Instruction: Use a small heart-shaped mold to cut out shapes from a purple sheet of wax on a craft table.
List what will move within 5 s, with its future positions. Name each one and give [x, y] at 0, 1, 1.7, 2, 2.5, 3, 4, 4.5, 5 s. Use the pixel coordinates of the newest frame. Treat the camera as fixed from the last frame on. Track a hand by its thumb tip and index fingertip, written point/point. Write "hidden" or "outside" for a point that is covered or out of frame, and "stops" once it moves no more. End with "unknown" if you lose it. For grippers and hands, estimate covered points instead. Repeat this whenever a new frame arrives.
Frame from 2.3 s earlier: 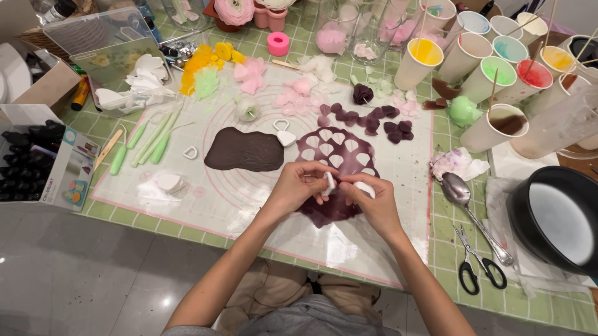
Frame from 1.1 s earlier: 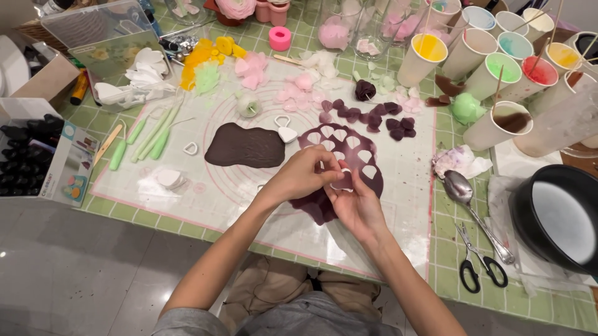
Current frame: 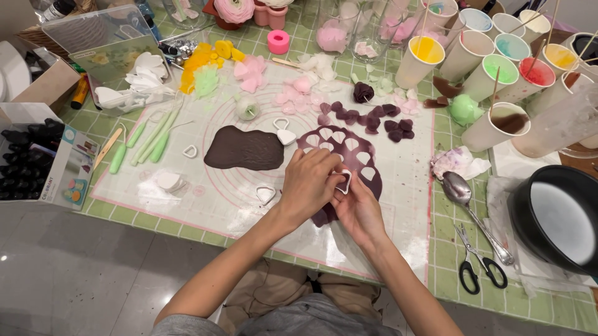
white petal mold, hollow half: [344, 181] [346, 172] [348, 175] [350, 174] [342, 177] [340, 174] stops
white petal mold, solid press half: [286, 137] [333, 160] [346, 169] [350, 168] [342, 171] [340, 168] [270, 167] stops
small white petal outline cutter: [280, 124] [280, 124] [280, 124] [280, 124] [280, 124] [280, 124] [279, 122] [237, 127] [196, 131]
purple wax petal: [343, 181] [346, 172] hidden hidden hidden hidden [335, 173] [332, 168] [331, 171]
left hand: [343, 177]/[338, 171] [339, 173]/[332, 149] [355, 194]/[347, 159] [346, 172]/[352, 160] [336, 172]/[340, 165] [335, 169]/[337, 161] [281, 128]/[275, 114] [224, 132]/[213, 115] [320, 169]/[321, 161]
right hand: [356, 171]/[338, 168] [364, 163]/[341, 161] [354, 165]/[337, 159] [354, 173]/[344, 159] [344, 174]/[337, 165] [342, 169]/[335, 163] [350, 169]/[330, 162] [351, 166]/[328, 161] [348, 170]/[334, 161]

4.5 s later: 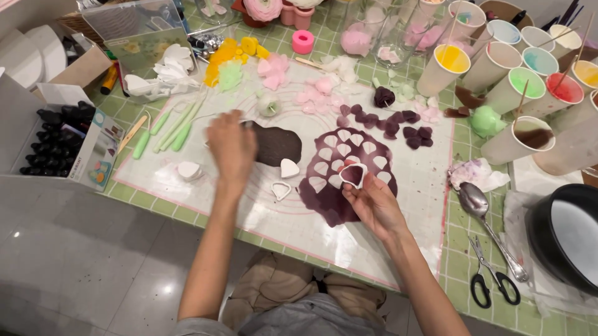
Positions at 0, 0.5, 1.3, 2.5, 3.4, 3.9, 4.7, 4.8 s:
white heart-shaped outline cutter: [281, 190] [281, 190] [281, 190] [322, 194] [331, 190] [331, 190] [337, 197] [337, 198]
white petal mold, hollow half: [352, 175] [355, 178] [399, 178] [354, 199] [356, 193] [352, 195] [369, 206] [369, 207]
small white petal outline cutter: [258, 128] [219, 130] stops
purple wax petal: [352, 174] [353, 176] [305, 128] stops
left hand: [248, 131]/[239, 114] [341, 173]/[342, 166] [300, 130]/[294, 118] [324, 208]/[324, 178] [338, 206]/[330, 185] [338, 207]/[328, 186] [335, 207]/[336, 191] [334, 207]/[335, 192]
right hand: [371, 173]/[348, 167] [368, 177]/[354, 167] [411, 172]/[394, 162] [333, 205]/[331, 186] [340, 200]/[339, 186] [340, 199]/[339, 188] [350, 220]/[352, 191] [350, 219]/[352, 191]

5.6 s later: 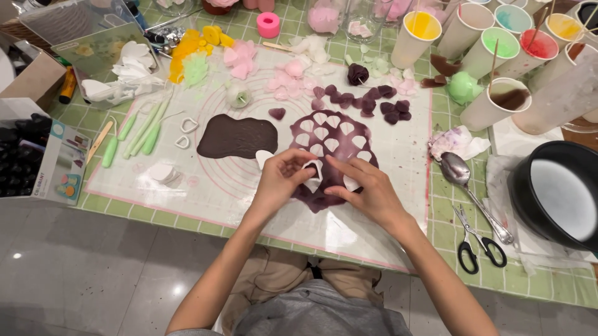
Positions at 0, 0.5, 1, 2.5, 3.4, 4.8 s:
white heart-shaped outline cutter: [313, 171] [353, 179] [372, 173] hidden hidden hidden
white petal mold, hollow half: [351, 183] [391, 190] [410, 187] [366, 173] [358, 168] [365, 161]
white petal mold, solid press half: [263, 159] [263, 159] [263, 159] [263, 159] [272, 163] [362, 157]
purple wax petal: [312, 171] [352, 178] [377, 173] [366, 172] [359, 167] hidden
left hand: [314, 173]/[315, 161] [355, 179]/[358, 170] [374, 165]/[379, 167] [363, 169]/[354, 169] [276, 175]/[278, 151] [368, 160]/[365, 138]
right hand: [328, 197]/[329, 159] [361, 187]/[357, 168] [386, 183]/[384, 175] [381, 161]/[358, 159] [376, 157]/[352, 152] [372, 159]/[356, 150]

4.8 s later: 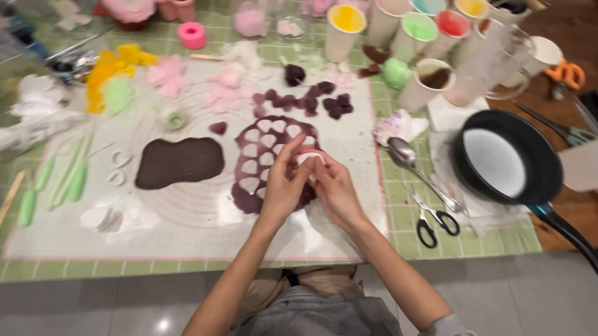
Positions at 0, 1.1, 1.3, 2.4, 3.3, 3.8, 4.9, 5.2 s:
white petal mold, hollow half: [311, 161] [333, 177] [327, 177] [306, 165] [310, 170] [316, 173] [309, 177] [310, 176]
white petal mold, solid press half: [309, 157] [333, 168] [328, 168] [309, 156] [215, 182] [210, 188] stops
left hand: [313, 160]/[306, 138] [334, 179]/[329, 159] [325, 178]/[323, 164] [296, 159]/[296, 138] [236, 170]/[229, 163] [309, 180]/[304, 160] [300, 169]/[300, 163] [303, 171]/[301, 164]
right hand: [317, 158]/[301, 152] [342, 187]/[335, 149] [330, 187]/[325, 162] [326, 169]/[312, 139] [327, 172]/[300, 161] [326, 175]/[307, 167] [320, 172]/[304, 167] [321, 171]/[312, 170]

